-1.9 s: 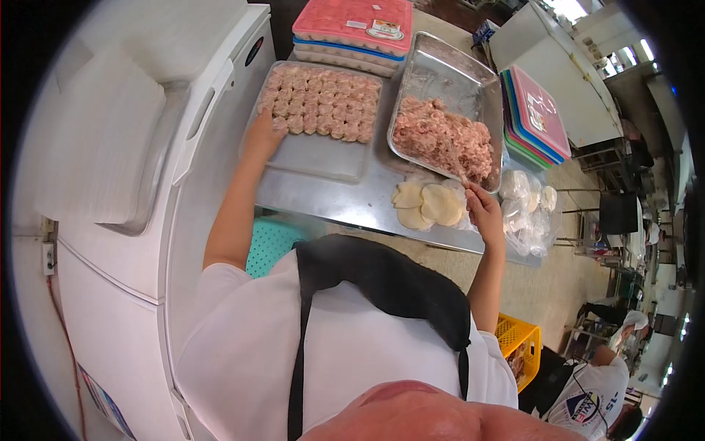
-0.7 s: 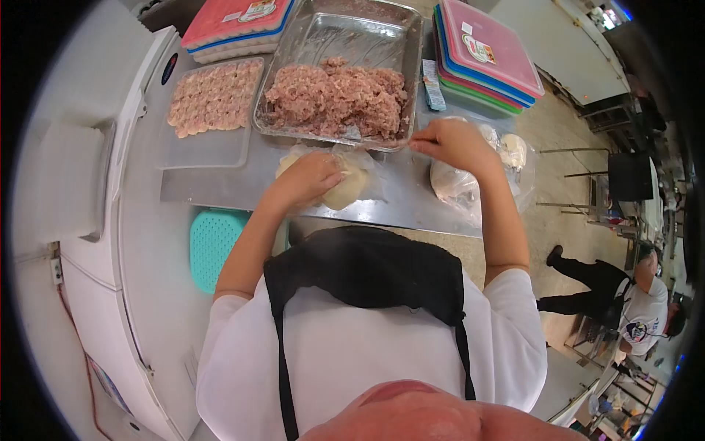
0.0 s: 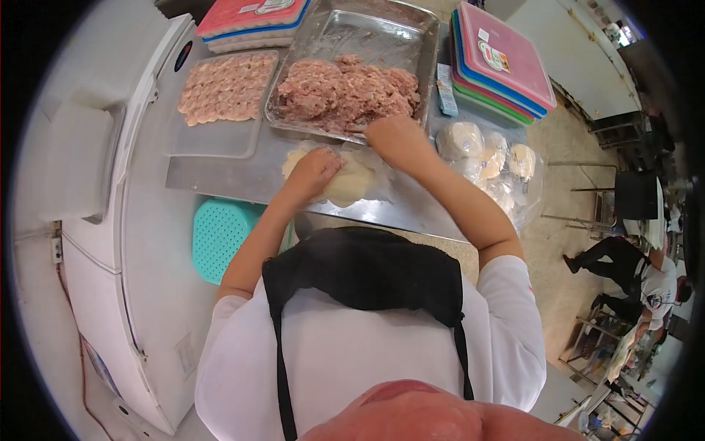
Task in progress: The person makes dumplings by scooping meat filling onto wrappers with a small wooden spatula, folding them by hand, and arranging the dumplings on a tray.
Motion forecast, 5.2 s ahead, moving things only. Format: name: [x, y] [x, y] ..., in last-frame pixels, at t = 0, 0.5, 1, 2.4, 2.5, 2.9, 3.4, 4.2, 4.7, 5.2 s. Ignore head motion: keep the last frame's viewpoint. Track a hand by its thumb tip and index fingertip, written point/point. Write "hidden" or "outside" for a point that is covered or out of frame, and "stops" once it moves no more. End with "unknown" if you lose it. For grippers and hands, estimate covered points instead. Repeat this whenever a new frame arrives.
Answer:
small wooden spatula: [359, 128] [309, 123] [316, 93] [388, 108] [385, 95] [418, 102] [396, 99] [348, 124] [319, 85] [288, 122]
round dumpling wrapper: [331, 165] [228, 129] [290, 76] [342, 100] [333, 93] [342, 85] [309, 113] [321, 109] [256, 94] [179, 123]
left hand: [339, 166]/[338, 160] [216, 122]/[223, 111] [249, 56]/[290, 48] [360, 118]/[356, 95] [356, 107]/[349, 92] [367, 102]/[358, 62] [321, 126]/[312, 103] [336, 123]/[336, 101] [276, 108]/[274, 74] [183, 132]/[177, 113]
right hand: [374, 137]/[380, 138] [326, 132]/[333, 135] [320, 112]/[326, 110] [412, 123]/[404, 111] [422, 120]/[416, 101] [442, 118]/[437, 108] [421, 120]/[415, 110] [386, 144]/[379, 132] [352, 109]/[353, 90] [302, 140]/[309, 130]

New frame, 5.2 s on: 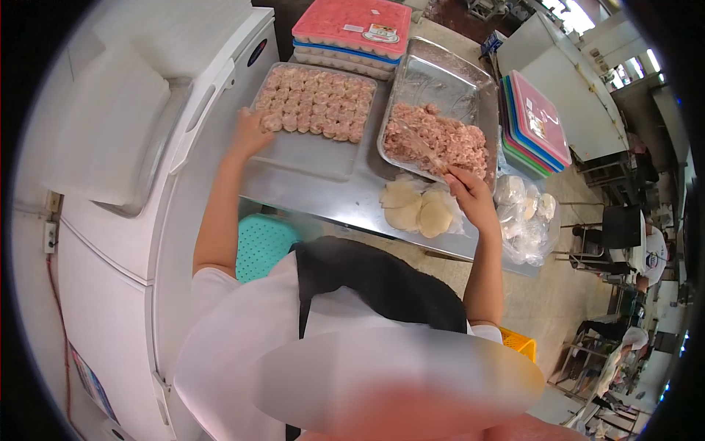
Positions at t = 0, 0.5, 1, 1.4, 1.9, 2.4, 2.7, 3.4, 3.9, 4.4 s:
small wooden spatula: [432, 160] [430, 163] [424, 160] [429, 157] [437, 163] [452, 161] [484, 179] [475, 172] [474, 184] [477, 165]
round dumpling wrapper: [264, 122] [257, 108] [258, 116] hidden hidden hidden hidden [263, 118] stops
round dumpling wrapper: hidden hidden hidden hidden hidden hidden hidden [442, 205] [455, 190] [437, 177]
left hand: [271, 134]/[267, 111] [262, 125]/[261, 105] [260, 132]/[259, 110] [270, 129]/[268, 109] [292, 130]/[297, 111] [316, 134]/[319, 113] [323, 137]/[324, 113] [441, 224]/[444, 214] [451, 194]/[448, 189] [427, 164]/[430, 163]
right hand: [449, 179]/[447, 170] [443, 191]/[437, 183] [438, 192]/[433, 185] [441, 188]/[436, 181] [448, 194]/[443, 187] [466, 188]/[461, 181] [491, 187]/[493, 188] [487, 183]/[487, 184] [487, 187]/[486, 188] [486, 175]/[489, 179]

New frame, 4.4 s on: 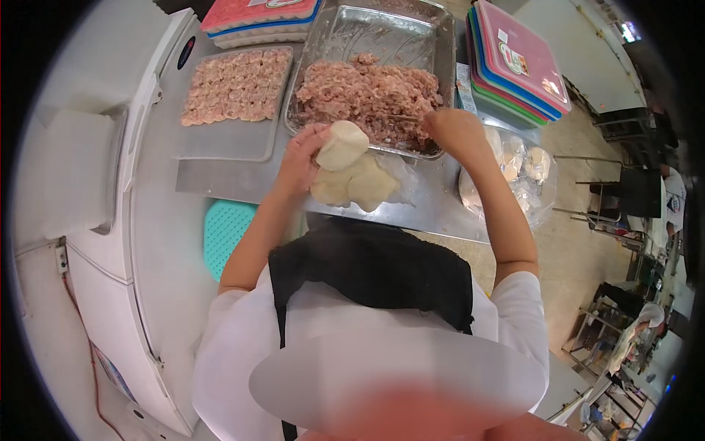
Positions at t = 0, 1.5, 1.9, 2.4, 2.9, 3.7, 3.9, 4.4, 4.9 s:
small wooden spatula: [412, 119] [401, 129] [393, 121] [388, 108] [423, 96] [411, 102] [412, 110] [398, 117] [357, 130]
round dumpling wrapper: [343, 146] [285, 85] [301, 98] [354, 94] [359, 82] [350, 100] [352, 107] [354, 109] [271, 120]
left hand: [323, 134]/[333, 130] [252, 81]/[280, 66] [282, 92]/[292, 81] [310, 81]/[346, 69] [334, 65]/[352, 58] [371, 111]/[363, 94] [366, 121]/[353, 94] [367, 133]/[364, 104] [289, 143]/[293, 99]
right hand: [425, 130]/[434, 134] [403, 138]/[420, 141] [411, 127]/[427, 135] [411, 121]/[408, 119] [441, 111]/[433, 100] [430, 119]/[424, 102] [435, 122]/[436, 116] [426, 139]/[423, 125] [377, 153]/[381, 138]

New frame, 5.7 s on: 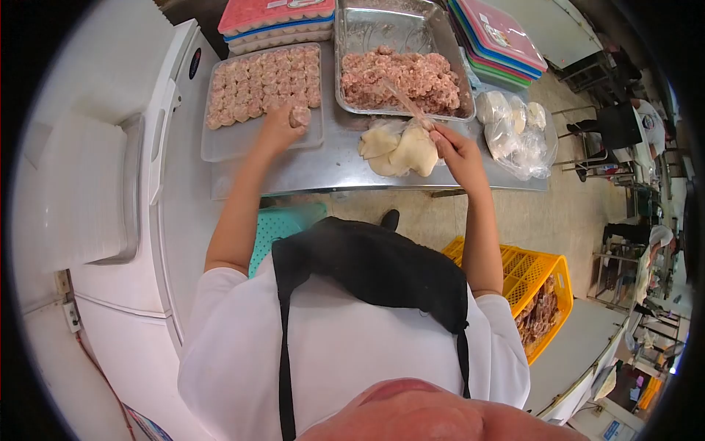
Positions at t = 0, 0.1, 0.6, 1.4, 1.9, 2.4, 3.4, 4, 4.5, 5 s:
small wooden spatula: [410, 107] [415, 114] [431, 135] [444, 102] [438, 105] [453, 95] [415, 83] [452, 65] [453, 82] [442, 73]
round dumpling wrapper: [300, 116] [307, 117] [311, 111] stops
round dumpling wrapper: hidden hidden hidden hidden [404, 142] [389, 111] [367, 68] [404, 49] [432, 67] [410, 68]
left hand: [304, 129]/[295, 106] [310, 128]/[299, 106] [309, 120]/[301, 94] [295, 110]/[295, 94] [413, 156]/[414, 144] [372, 99]/[373, 94] [323, 51]/[359, 48] [390, 39]/[397, 38] [434, 85]/[432, 71] [417, 77]/[397, 59]
right hand: [433, 136]/[430, 129] [438, 146]/[433, 139] [444, 158]/[442, 153] [459, 102]/[464, 105] [452, 115]/[452, 115] [468, 97]/[468, 99] [444, 95]/[443, 93] [472, 73]/[466, 75] [477, 94]/[465, 91] [461, 82]/[456, 76]

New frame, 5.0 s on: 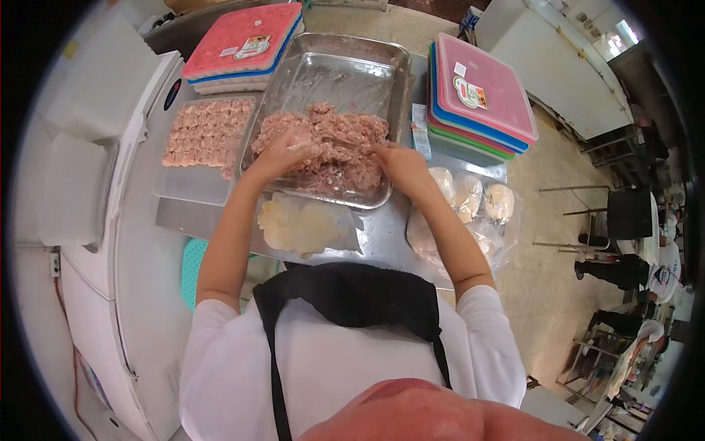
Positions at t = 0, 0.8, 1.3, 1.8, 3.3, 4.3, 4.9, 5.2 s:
small wooden spatula: [355, 146] [347, 152] [289, 180] [202, 190] [348, 189] [347, 160] [285, 132] [275, 146]
round dumpling wrapper: [301, 143] [294, 152] [263, 169] [188, 179] [218, 171] stops
round dumpling wrapper: hidden hidden hidden hidden [275, 223] [280, 170] [258, 126] [256, 133]
left hand: [309, 154]/[302, 128] [311, 167]/[302, 144] [277, 190]/[283, 156] [200, 195]/[206, 176] [279, 225]/[280, 209] [272, 175]/[272, 158] [216, 114]/[256, 101] [217, 119]/[261, 111]
right hand: [375, 158]/[376, 148] [366, 170]/[365, 157] [321, 199]/[321, 184] [223, 209]/[231, 193] [363, 193]/[370, 194] [355, 168]/[360, 176] [296, 155]/[300, 139] [298, 173]/[307, 160]

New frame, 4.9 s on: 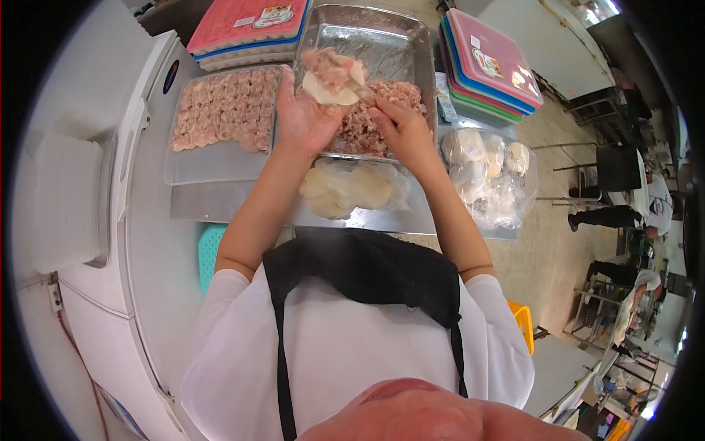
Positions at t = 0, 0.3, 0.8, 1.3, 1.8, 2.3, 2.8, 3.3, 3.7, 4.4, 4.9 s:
small wooden spatula: [359, 90] [350, 104] [378, 106] [388, 125] [408, 121] [385, 121] [400, 137] [375, 148] [376, 149] [347, 124] [398, 127]
round dumpling wrapper: [333, 83] [308, 96] [316, 84] [358, 120] [350, 111] [340, 114] [251, 134] [233, 156] [237, 148] stops
left hand: [281, 69]/[330, 58] [264, 81]/[309, 74] [288, 70]/[315, 65] [370, 137]/[377, 105] [370, 126]/[355, 104] [353, 128]/[353, 103] [256, 151]/[251, 117] [237, 163]/[220, 137] [240, 154]/[226, 130] [340, 163]/[338, 135] [370, 184]/[364, 146]
right hand: [374, 112]/[374, 98] [380, 130]/[385, 118] [400, 120]/[400, 114] [420, 142]/[412, 131] [431, 131]/[428, 123] [423, 138]/[420, 124] [409, 150]/[415, 139] [390, 185]/[397, 175] [390, 180]/[397, 167] [377, 141]/[381, 137] [416, 142]/[418, 143]

